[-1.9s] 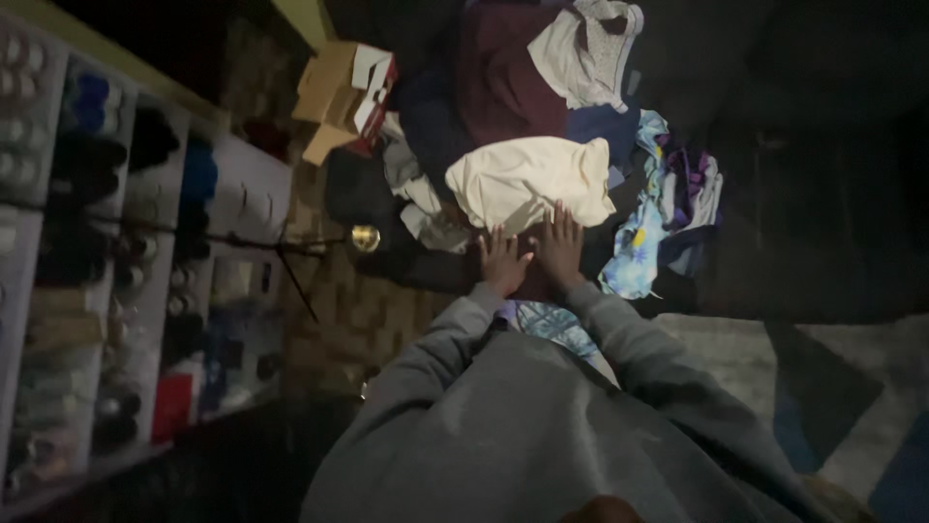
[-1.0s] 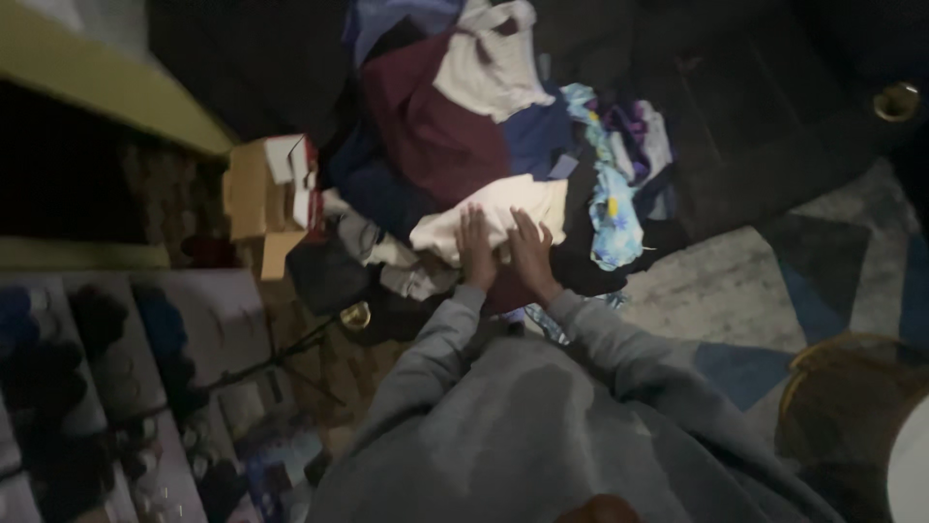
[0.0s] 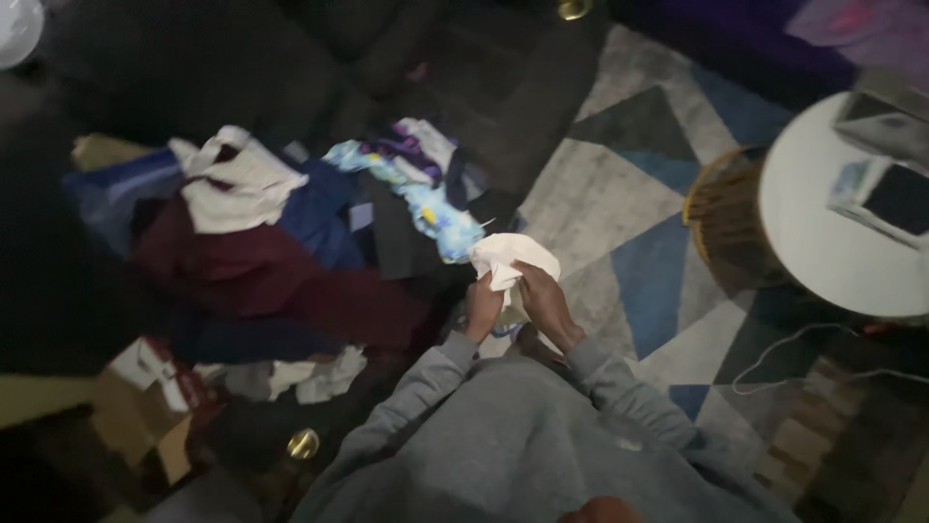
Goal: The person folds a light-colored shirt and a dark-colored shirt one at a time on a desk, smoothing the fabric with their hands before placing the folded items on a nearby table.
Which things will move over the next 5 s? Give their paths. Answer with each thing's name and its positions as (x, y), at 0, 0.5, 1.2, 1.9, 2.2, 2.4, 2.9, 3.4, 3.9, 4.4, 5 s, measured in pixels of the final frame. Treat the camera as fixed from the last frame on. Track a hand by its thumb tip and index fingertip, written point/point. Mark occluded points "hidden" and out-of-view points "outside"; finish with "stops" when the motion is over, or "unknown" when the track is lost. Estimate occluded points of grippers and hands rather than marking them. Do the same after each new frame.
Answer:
cream T-shirt: (511, 261) (659, 263) (867, 323) outside outside outside outside outside outside outside outside
left hand: (506, 277)/(503, 270) (652, 286)/(650, 269) (822, 323)/(846, 325) outside outside outside outside outside outside outside outside
right hand: (519, 280)/(515, 264) (681, 292)/(680, 277) (849, 341)/(873, 343) outside outside outside outside outside outside outside outside

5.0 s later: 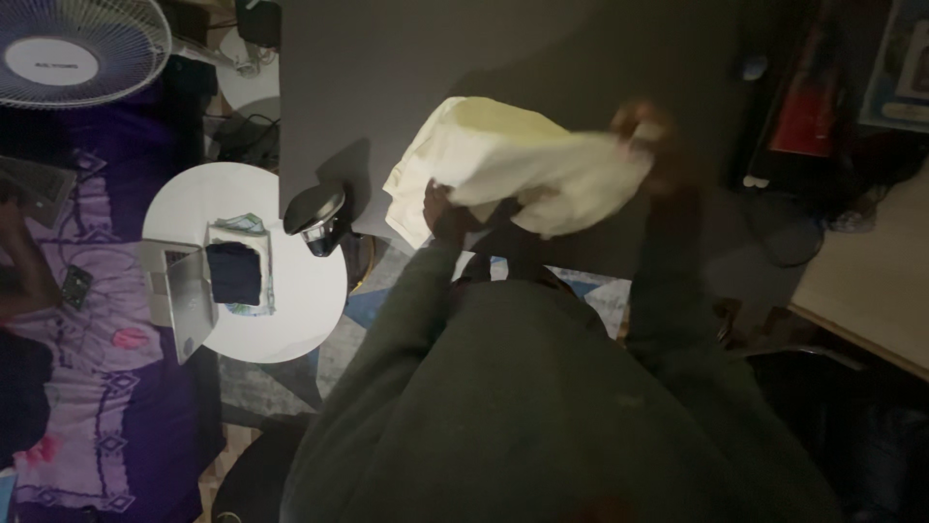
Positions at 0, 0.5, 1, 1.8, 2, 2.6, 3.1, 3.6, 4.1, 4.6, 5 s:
cream T-shirt: (508, 164) (561, 77) (505, 120) (496, 112) (494, 123) (514, 155) (503, 148) (509, 150) (495, 137) (489, 153) (482, 155)
left hand: (460, 190)/(442, 179) (332, 86)/(319, 67) (459, 181)/(466, 146) (493, 144)/(467, 123) (566, 191)/(540, 167) (622, 242)/(598, 219) (510, 215)/(480, 212) (521, 214)/(486, 214) (400, 236)/(382, 246) (410, 197)/(384, 210) (415, 184)/(386, 189)
right hand: (563, 160)/(564, 144) (661, 173)/(651, 146) (537, 177)/(555, 146) (539, 160)/(565, 125) (562, 147)/(574, 109) (602, 201)/(607, 161) (568, 185)/(560, 151) (574, 191)/(569, 156) (426, 196)/(404, 197) (412, 81)/(402, 45) (428, 101)/(422, 63)

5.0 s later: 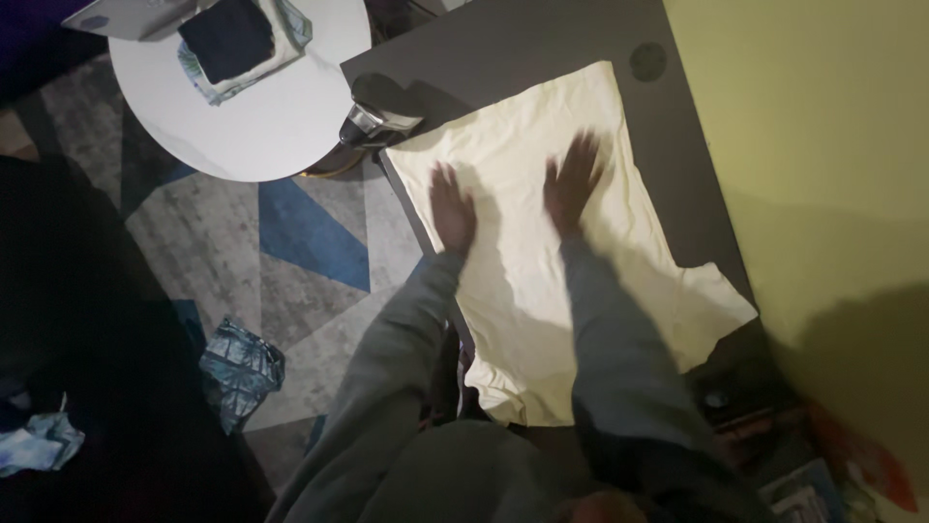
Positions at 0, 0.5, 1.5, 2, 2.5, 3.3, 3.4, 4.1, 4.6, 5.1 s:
cream T-shirt: (534, 240) (544, 242) (557, 264) (566, 273) (558, 259) (553, 257) (552, 250) (603, 256) (582, 253) (578, 276)
left hand: (470, 192)/(447, 167) (516, 329)/(520, 300) (525, 356)/(522, 341) (517, 351)/(518, 344) (488, 292)/(496, 269) (417, 160)/(373, 156) (418, 159)/(376, 155) (550, 198)/(533, 174) (536, 279)/(532, 246) (509, 212)/(491, 176)
right hand: (552, 160)/(582, 136) (533, 346)/(559, 329) (561, 383)/(568, 380) (547, 395)/(544, 378) (553, 374)/(574, 358) (533, 365)/(550, 357) (532, 370)/(541, 369) (618, 353)/(645, 342) (543, 363)/(573, 344) (536, 384)/(568, 364)

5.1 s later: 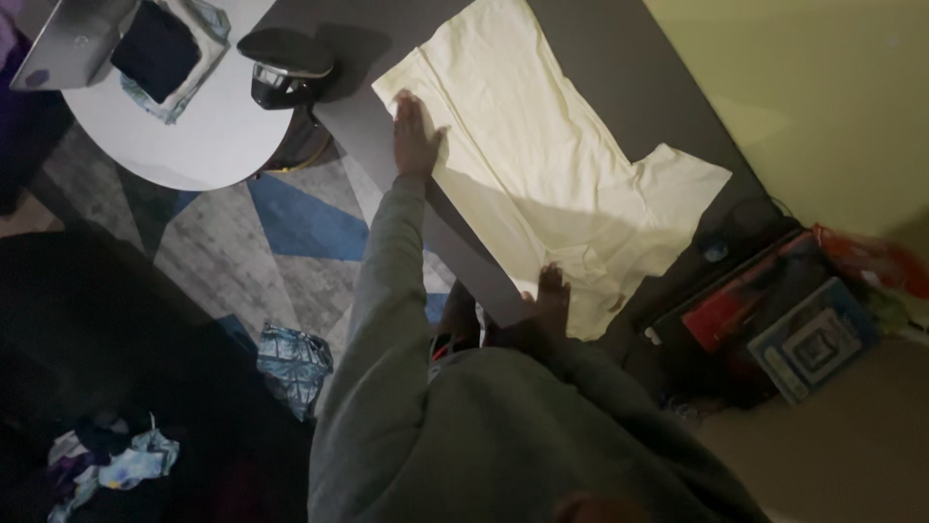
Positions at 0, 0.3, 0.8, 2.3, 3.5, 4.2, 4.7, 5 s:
cream T-shirt: (530, 167) (527, 161) (535, 162) (536, 189) (531, 191) (540, 197) (565, 230) (565, 238)
left hand: (447, 126)/(415, 94) (421, 93)/(389, 66) (482, 159)/(458, 134) (523, 252)/(550, 272) (546, 265)/(540, 256) (543, 271)/(537, 263) (548, 262)/(549, 243) (537, 267)/(541, 253)
right hand: (519, 284)/(545, 257) (519, 284)/(543, 256) (523, 277)/(548, 253) (538, 328)/(542, 320) (567, 310)/(561, 314) (585, 310)/(575, 309) (585, 302)/(583, 303) (577, 317)/(603, 305)

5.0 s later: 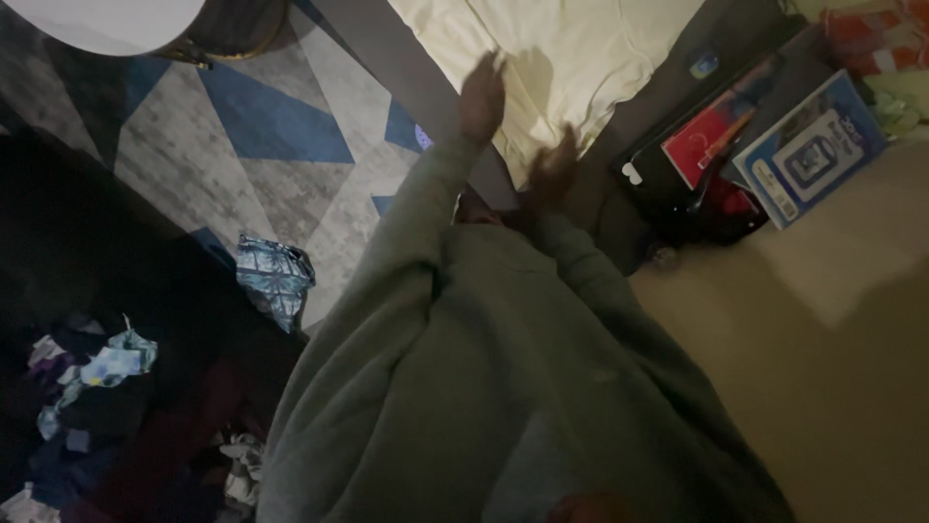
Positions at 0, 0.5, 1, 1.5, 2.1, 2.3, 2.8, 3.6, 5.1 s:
cream T-shirt: (530, 32) (524, 19) outside outside outside outside outside outside outside
left hand: (500, 81)/(503, 57) (497, 119)/(478, 68) (518, 97)/(507, 56) (503, 85)/(492, 44) (455, 2)/outside outside outside outside (506, 100)/(524, 69)
right hand: (545, 136)/(575, 120) (522, 176)/(530, 142) (513, 144)/(527, 112) (652, 38)/(684, 41) (566, 59)/(582, 23) (501, 140)/(485, 114) (504, 161)/(485, 128) (491, 159)/(486, 129) (504, 98)/(530, 69)

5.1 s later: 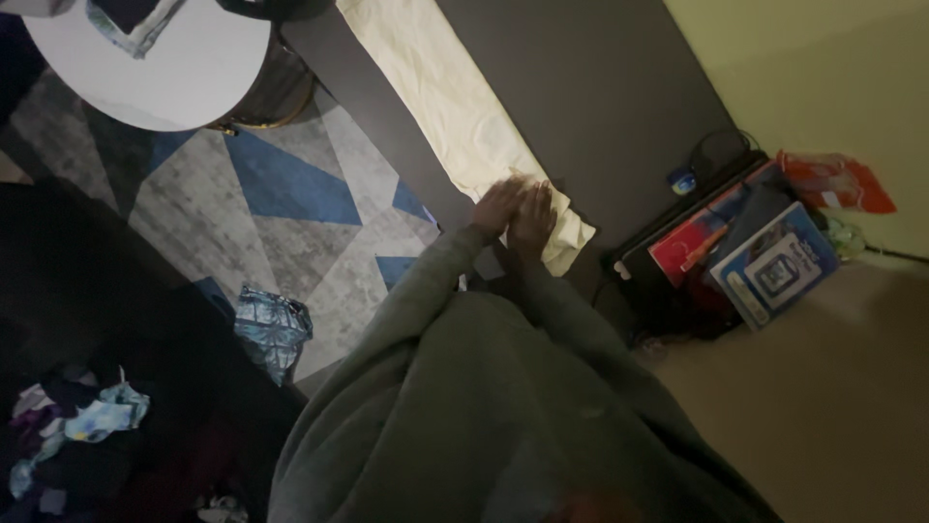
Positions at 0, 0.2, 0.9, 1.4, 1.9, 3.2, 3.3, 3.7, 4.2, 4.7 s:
left hand: (514, 206)/(531, 183) (517, 212)/(528, 186) (512, 214)/(525, 187) (502, 240)/(522, 216) (497, 246)/(521, 224) (481, 195)/(487, 191) (480, 193)/(487, 192) (477, 187)/(475, 194) (467, 195)/(458, 197) (460, 212)/(472, 189)
right hand: (514, 207)/(537, 186) (521, 213)/(547, 191) (527, 236)/(561, 215) (560, 203)/(565, 180) (562, 207)/(532, 209) (532, 174)/(526, 171) (530, 177)/(523, 178) (510, 172)/(511, 169) (512, 172)/(512, 172) (530, 184)/(495, 167)

